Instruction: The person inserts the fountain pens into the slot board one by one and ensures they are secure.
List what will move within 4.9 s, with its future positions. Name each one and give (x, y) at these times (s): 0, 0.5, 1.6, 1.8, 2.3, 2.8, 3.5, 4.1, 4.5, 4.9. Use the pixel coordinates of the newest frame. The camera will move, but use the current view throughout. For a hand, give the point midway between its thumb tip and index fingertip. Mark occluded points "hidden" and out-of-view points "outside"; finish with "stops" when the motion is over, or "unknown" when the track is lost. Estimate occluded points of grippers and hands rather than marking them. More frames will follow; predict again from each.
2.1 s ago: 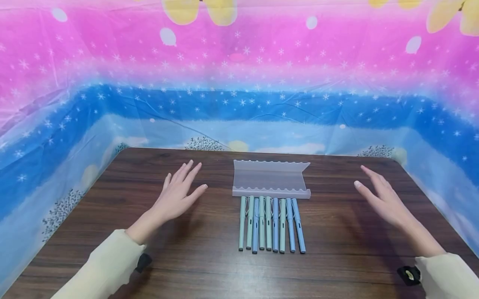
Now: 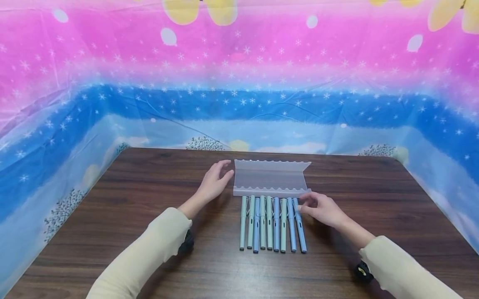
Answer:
blue fountain pen: (299, 225) (301, 225) (311, 226) (311, 226) (310, 217) (310, 203) (313, 185) (312, 172) (310, 165) (309, 169)
right hand: (292, 201) (288, 202) (287, 202) (289, 202) (293, 191) (298, 179) (304, 163) (304, 152) (304, 147) (303, 151)

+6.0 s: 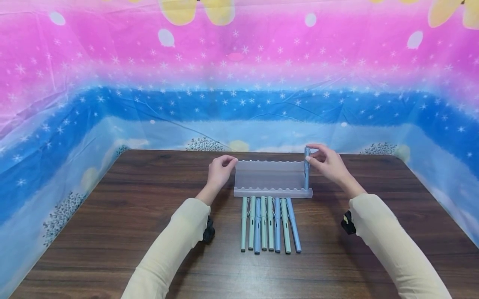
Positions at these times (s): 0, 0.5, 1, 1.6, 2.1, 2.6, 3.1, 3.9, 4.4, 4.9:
right hand: (299, 152) (298, 151) (299, 151) (306, 151) (294, 174) (284, 196) (281, 200) stops

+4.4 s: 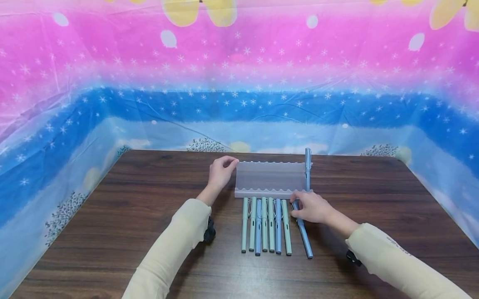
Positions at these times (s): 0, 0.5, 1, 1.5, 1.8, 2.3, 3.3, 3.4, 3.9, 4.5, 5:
blue fountain pen: (302, 230) (303, 228) (302, 224) (304, 211) (305, 201) (307, 185) (305, 167) (305, 167) (305, 170) stops
right hand: (284, 204) (283, 202) (283, 195) (289, 182) (292, 173) (296, 160) (299, 145) (300, 145) (299, 151) (295, 155) (295, 155)

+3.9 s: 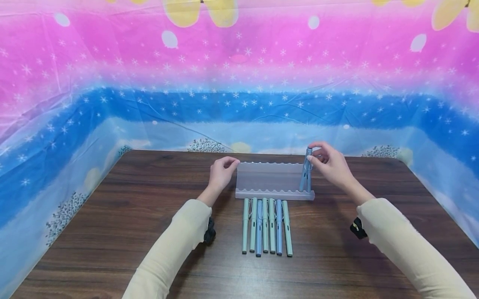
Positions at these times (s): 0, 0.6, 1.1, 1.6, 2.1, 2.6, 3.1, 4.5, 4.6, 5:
right hand: (300, 152) (296, 155) (296, 156) (296, 156) (294, 155) (294, 155) (296, 154) (290, 186) (289, 188) (283, 196)

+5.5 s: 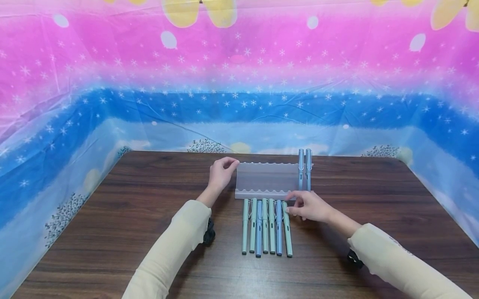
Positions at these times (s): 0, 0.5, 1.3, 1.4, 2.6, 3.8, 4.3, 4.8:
green fountain pen: (287, 228) (287, 229) (292, 232) (292, 232) (293, 229) (299, 204) (300, 194) (299, 186)
right hand: (279, 203) (274, 204) (279, 207) (279, 207) (279, 199) (288, 177) (290, 169) (289, 162)

